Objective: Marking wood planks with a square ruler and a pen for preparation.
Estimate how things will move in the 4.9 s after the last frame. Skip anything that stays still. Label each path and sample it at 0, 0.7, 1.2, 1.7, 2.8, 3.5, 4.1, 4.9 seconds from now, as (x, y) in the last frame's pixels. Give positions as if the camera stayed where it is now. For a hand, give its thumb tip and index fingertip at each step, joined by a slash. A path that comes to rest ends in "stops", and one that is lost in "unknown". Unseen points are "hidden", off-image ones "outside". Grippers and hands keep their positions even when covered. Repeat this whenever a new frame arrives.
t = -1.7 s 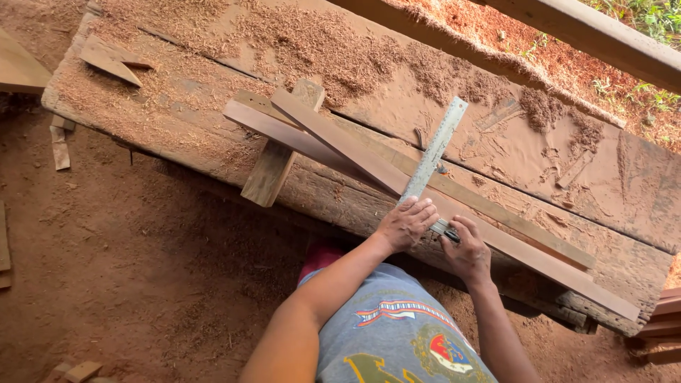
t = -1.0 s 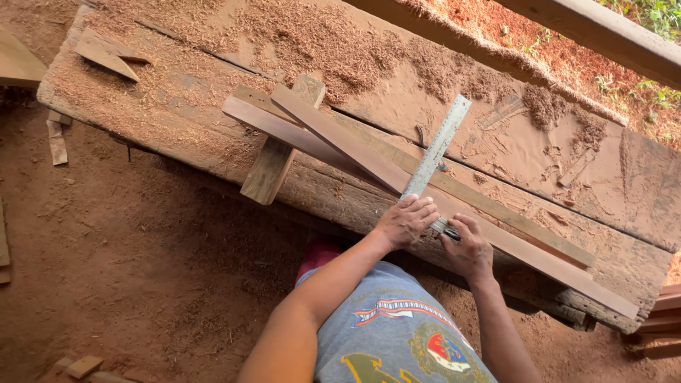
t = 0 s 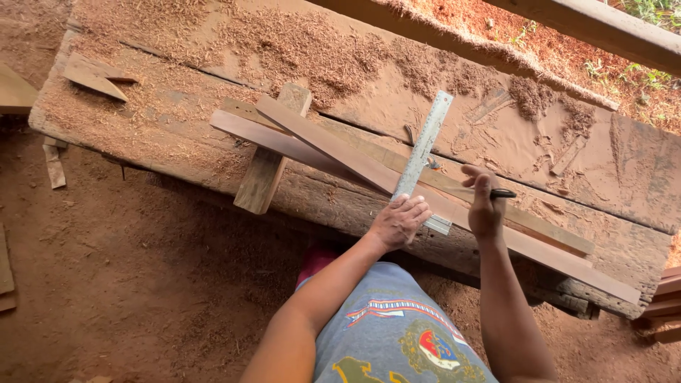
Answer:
metal try square ruler: (419, 159) (422, 157) (425, 152) (425, 149) (425, 144) (418, 162) (423, 174) (491, 292)
black and silver pen: (496, 194) (490, 204) (421, 173) (414, 170) (409, 161) (427, 221) (413, 226) (450, 325)
long slightly bent wood plank: (434, 202) (434, 202) (434, 202) (434, 202) (434, 202) (434, 202) (443, 222) (441, 206)
left hand: (418, 221)/(428, 211) (416, 225)/(428, 212) (417, 229)/(429, 212) (417, 226)/(430, 210) (416, 224)/(429, 211) (415, 225)/(425, 215) (399, 234)/(402, 216) (420, 209)/(414, 183)
right hand: (487, 176)/(468, 171) (480, 188)/(460, 185) (405, 186)/(407, 183) (401, 187)/(403, 182) (399, 176)/(403, 174) (434, 235)/(434, 214) (422, 244)/(430, 221) (442, 319)/(458, 318)

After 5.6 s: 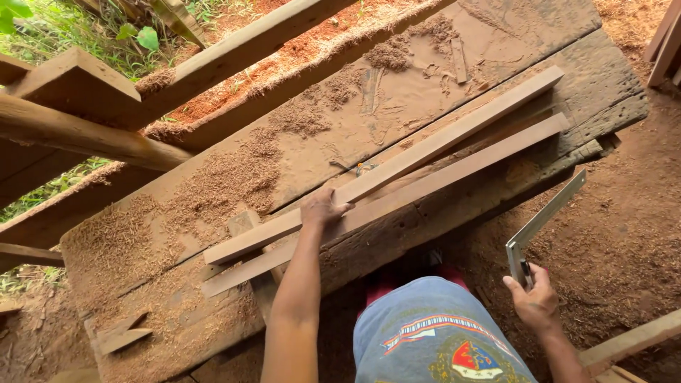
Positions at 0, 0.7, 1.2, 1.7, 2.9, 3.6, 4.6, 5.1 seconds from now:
metal try square ruler: (537, 221) (545, 219) (546, 192) (457, 200) (529, 185) (484, 153) (486, 152) (494, 151)
black and silver pen: (528, 277) (537, 262) (545, 250) (505, 237) (571, 236) (512, 193) (511, 194) (586, 200)
long slightly bent wood plank: (383, 172) (386, 158) stops
long slightly bent wood plank: (392, 201) (395, 208) (390, 213) (392, 205) (372, 229) (421, 221) (430, 215) (431, 216)
left hand: (355, 207)/(334, 198) (330, 244)/(332, 233) (328, 241)/(332, 232) (350, 238)/(340, 214) (329, 265)/(321, 243) (498, 208)/(507, 175) (499, 208)/(510, 177) (495, 210)/(507, 181)
right hand: (507, 279)/(526, 267) (508, 262)/(519, 258) (526, 233)/(535, 229) (492, 228)/(481, 235) (545, 229)/(537, 229) (495, 196)/(489, 194) (497, 196)/(489, 193) (592, 189)/(574, 187)

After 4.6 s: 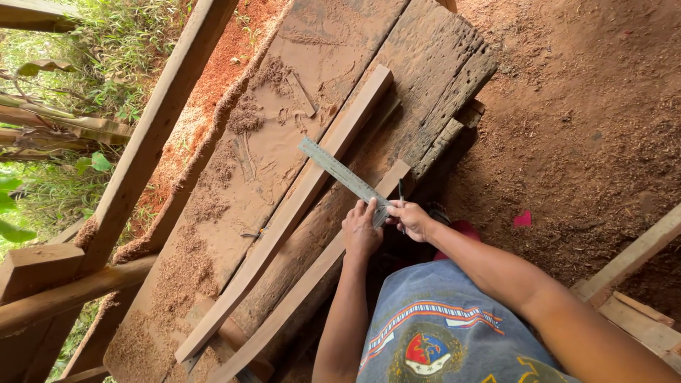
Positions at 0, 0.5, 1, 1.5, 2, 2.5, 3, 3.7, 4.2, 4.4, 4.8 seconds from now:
black and silver pen: (401, 197) (454, 180) (400, 211) (401, 214) (424, 188) (391, 191) (414, 214) (411, 218) stops
long slightly bent wood plank: (309, 280) (308, 282) (306, 280) (309, 280) (307, 281) (307, 282) (308, 282) (305, 293) stops
right hand: (388, 207)/(382, 206) (453, 169)/(441, 172) (386, 214)/(384, 211) (385, 213)/(384, 211) (425, 171)/(418, 177) (385, 188)/(382, 184) (403, 211)/(410, 213) (392, 205)/(387, 203) stops

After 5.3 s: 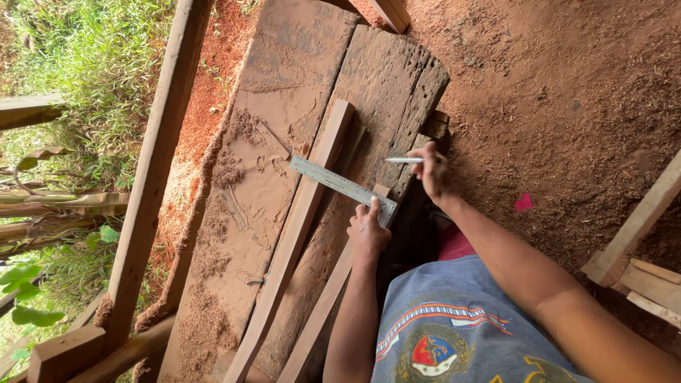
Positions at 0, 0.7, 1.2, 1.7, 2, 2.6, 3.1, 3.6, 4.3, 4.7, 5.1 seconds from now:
metal try square ruler: (347, 187) (348, 188) (349, 188) (356, 178) (373, 168) (353, 228) (303, 314) (294, 317) stops
black and silver pen: (410, 161) (391, 192) (422, 204) (416, 182) (420, 178) (407, 259) (358, 331) (355, 339) stops
long slightly bent wood plank: (317, 315) (320, 314) (321, 315) (323, 309) (331, 297) (332, 316) (308, 338) (318, 326) stops
left hand: (379, 228)/(376, 198) (383, 228)/(376, 196) (382, 229)/(376, 196) (390, 222)/(381, 191) (333, 270)/(322, 268) (302, 376)/(299, 370) (324, 373)/(305, 363) (323, 363)/(309, 336) stops
right hand: (436, 144)/(413, 157) (393, 197)/(389, 193) (431, 211)/(423, 208) (408, 188)/(412, 185) (408, 184)/(409, 186) (390, 259)/(391, 257) (342, 334)/(343, 334) (336, 333)/(339, 333) (332, 336)/(332, 334) stops

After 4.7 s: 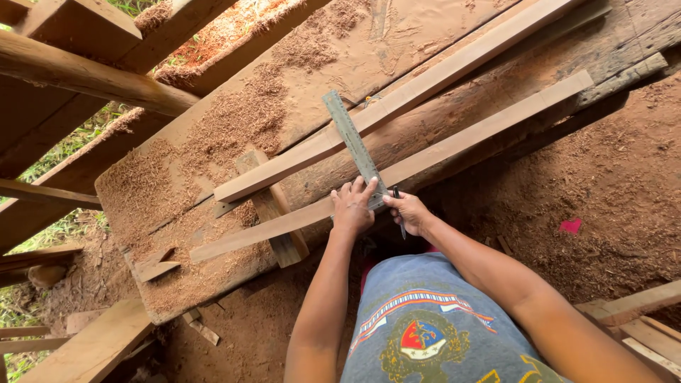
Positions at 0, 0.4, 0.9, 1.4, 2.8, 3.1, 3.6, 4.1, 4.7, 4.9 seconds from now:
metal try square ruler: (360, 155) (361, 156) (362, 158) (361, 157) (351, 169) (337, 167) stops
black and silver pen: (400, 213) (401, 214) (444, 170) (407, 183) (386, 227) (379, 225) (378, 226) (378, 225) (377, 224) (383, 221)
left hand: (367, 213)/(375, 179) (367, 212)/(376, 181) (368, 209)/(376, 183) (372, 212)/(377, 183) (350, 234)/(337, 193) (350, 222)/(349, 188) stops
right hand: (383, 198)/(383, 196) (385, 198)/(384, 197) (463, 149)/(437, 161) (402, 180)/(396, 174) (368, 213)/(367, 214) (361, 212)/(359, 212) stops

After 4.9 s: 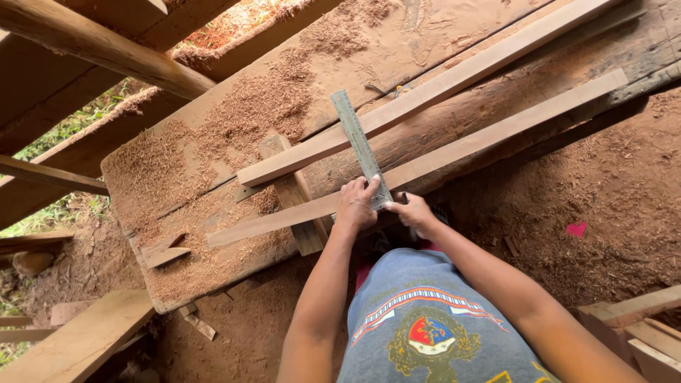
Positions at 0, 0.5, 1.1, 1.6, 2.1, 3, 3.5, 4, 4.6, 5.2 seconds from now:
metal try square ruler: (364, 153) (364, 155) (363, 154) (364, 153) (462, 151) (357, 159) stops
black and silver pen: (408, 213) (436, 170) (405, 193) (420, 227) (514, 201) (393, 229) (395, 228) (397, 227) (431, 232) (428, 181)
long slightly bent wood plank: (413, 169) (410, 172) (410, 171) (410, 170) (418, 166) (428, 164) stops
left hand: (372, 209)/(377, 177) (371, 211)/(378, 179) (370, 210)/(378, 179) (371, 210)/(377, 178) (315, 231)/(296, 202) (362, 220)/(367, 183) (368, 218)/(370, 182) (370, 218)/(371, 183) (363, 219)/(371, 184) (364, 218)/(369, 185)
right hand: (387, 204)/(384, 201) (462, 159)/(432, 165) (403, 192)/(399, 188) (389, 201)/(387, 198) (502, 178)/(497, 180) (376, 205)/(376, 206) (377, 206)/(375, 204) (378, 207)/(375, 204) (421, 198)/(420, 198) (469, 167)/(437, 175)

